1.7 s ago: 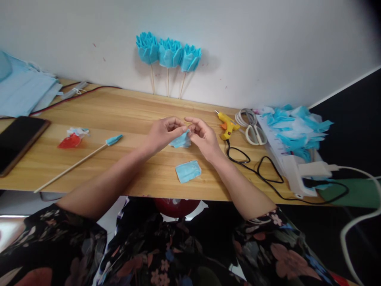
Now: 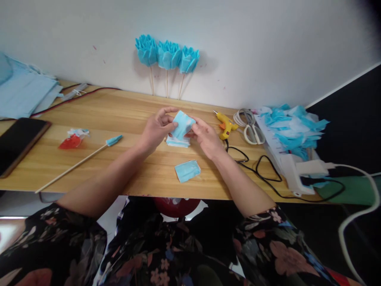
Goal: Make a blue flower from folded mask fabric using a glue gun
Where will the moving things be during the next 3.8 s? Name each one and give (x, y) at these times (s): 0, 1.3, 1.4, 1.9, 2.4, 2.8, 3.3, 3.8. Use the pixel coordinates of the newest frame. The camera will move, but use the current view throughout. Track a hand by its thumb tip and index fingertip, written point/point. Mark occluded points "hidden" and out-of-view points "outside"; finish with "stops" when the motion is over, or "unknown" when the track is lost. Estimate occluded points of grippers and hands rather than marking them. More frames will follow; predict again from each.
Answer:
blue mask fabric piece: (183, 125) (186, 122) (184, 122) (183, 124) (185, 124) (194, 126) stops
blue mask fabric piece: (188, 171) (188, 171) (188, 171) (188, 171) (188, 171) (188, 171) (188, 171) (182, 162)
left hand: (179, 125)/(178, 112) (179, 122)/(178, 111) (177, 122)/(177, 111) (175, 120)/(175, 109) (175, 119)/(175, 109) (172, 118)/(173, 111) (180, 132)/(185, 125) (183, 123)/(186, 123)
right hand: (191, 124)/(184, 119) (190, 126)/(190, 125) (190, 126)/(190, 126) (187, 131)/(187, 128) (195, 123)/(194, 123) (205, 124)/(201, 120) (190, 141)/(188, 143) (184, 156)/(187, 157)

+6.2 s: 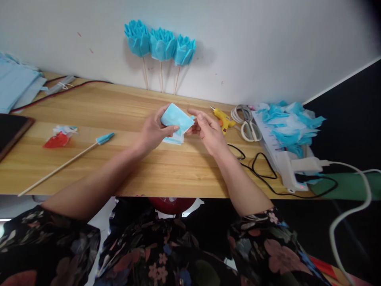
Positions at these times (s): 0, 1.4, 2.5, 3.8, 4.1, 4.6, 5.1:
blue mask fabric piece: (177, 120) (171, 131) (172, 130) (177, 138) (178, 130) (181, 127) (192, 117)
left hand: (179, 128)/(177, 108) (178, 126)/(179, 116) (178, 118)/(171, 124) (184, 125)/(177, 131) (172, 108)/(175, 130) (176, 125)/(170, 131) (165, 113)/(167, 120)
right hand: (196, 114)/(186, 112) (179, 135)/(186, 141) (178, 132)/(185, 139) (184, 126)/(184, 132) (188, 121)/(190, 127) (192, 116)/(193, 128) (202, 108)/(203, 121)

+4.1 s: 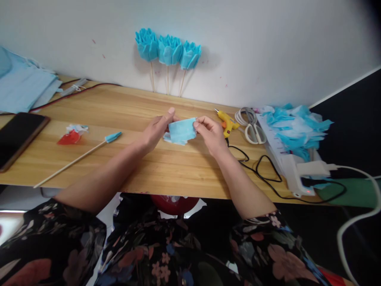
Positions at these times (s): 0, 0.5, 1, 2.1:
blue mask fabric piece: (183, 130) (186, 127) (197, 118) (181, 133)
left hand: (178, 109)/(179, 131) (181, 126)/(175, 132) (171, 114)/(172, 121) (163, 186)/(175, 170)
right hand: (193, 122)/(194, 128) (197, 117)/(197, 129) (207, 109)/(207, 122) (185, 128)/(184, 120)

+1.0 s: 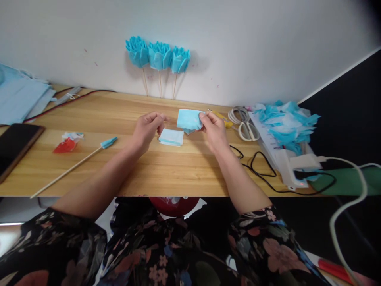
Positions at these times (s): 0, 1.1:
blue mask fabric piece: (190, 120) (176, 135)
left hand: (164, 117)/(166, 124) (161, 187)/(172, 172)
right hand: (198, 111)/(200, 123) (180, 130)/(178, 122)

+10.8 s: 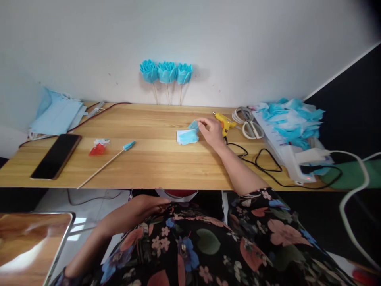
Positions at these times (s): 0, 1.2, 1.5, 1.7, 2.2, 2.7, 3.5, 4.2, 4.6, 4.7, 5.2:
blue mask fabric piece: (189, 137) (189, 137) (189, 137) (189, 137) (189, 137) (189, 137) (189, 137) (173, 155) (185, 134) (185, 134) (179, 148)
stack of white and blue fabric pieces: (182, 136) (182, 136) (182, 136) (182, 136) (187, 134) (177, 136) (176, 141) (174, 141) (177, 143) (177, 143) (175, 136)
left hand: (160, 208)/(173, 204) (167, 132)/(175, 129) (176, 134)/(180, 134) (179, 133)/(181, 131) (180, 135)/(179, 136) (171, 134)/(176, 125) (172, 138)/(175, 122) (170, 138)/(176, 124) (173, 135)/(176, 126) (174, 134)/(176, 126) (168, 134)/(174, 120)
right hand: (198, 123)/(195, 123) (195, 126)/(190, 133) (197, 127)/(195, 127) (192, 134)/(191, 130) (204, 122)/(201, 123) (202, 124)/(200, 125) (198, 125)/(193, 118) (181, 147)/(183, 149) (196, 129)/(197, 126) (196, 130)/(195, 125) (189, 142)/(185, 140)

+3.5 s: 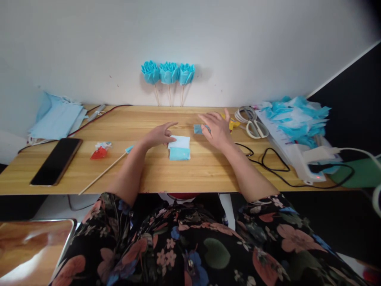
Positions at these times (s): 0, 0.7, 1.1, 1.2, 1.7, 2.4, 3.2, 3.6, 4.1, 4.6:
blue mask fabric piece: (179, 153) (180, 156) (194, 133) (193, 134) (190, 149) (188, 142) (193, 135) (190, 138) (189, 133) (184, 134)
stack of white and blue fabric pieces: (179, 142) (178, 143) (180, 145) (180, 145) (178, 138) (181, 138) (175, 131) hidden hidden hidden
left hand: (175, 140)/(177, 123) (173, 140)/(179, 125) (176, 136)/(179, 127) (177, 135)/(179, 127) (171, 135)/(176, 121) (180, 134)/(184, 122) (171, 127)/(167, 107) (185, 133)/(182, 113) (179, 124)/(173, 109) (181, 132)/(178, 118)
right hand: (202, 125)/(196, 118) (185, 149)/(187, 151) (200, 130)/(201, 126) (200, 131)/(199, 126) (193, 143)/(188, 141) (191, 137)/(189, 134) (198, 129)/(195, 126) (194, 130)/(191, 130) (194, 131)/(193, 123) (198, 124)/(190, 123)

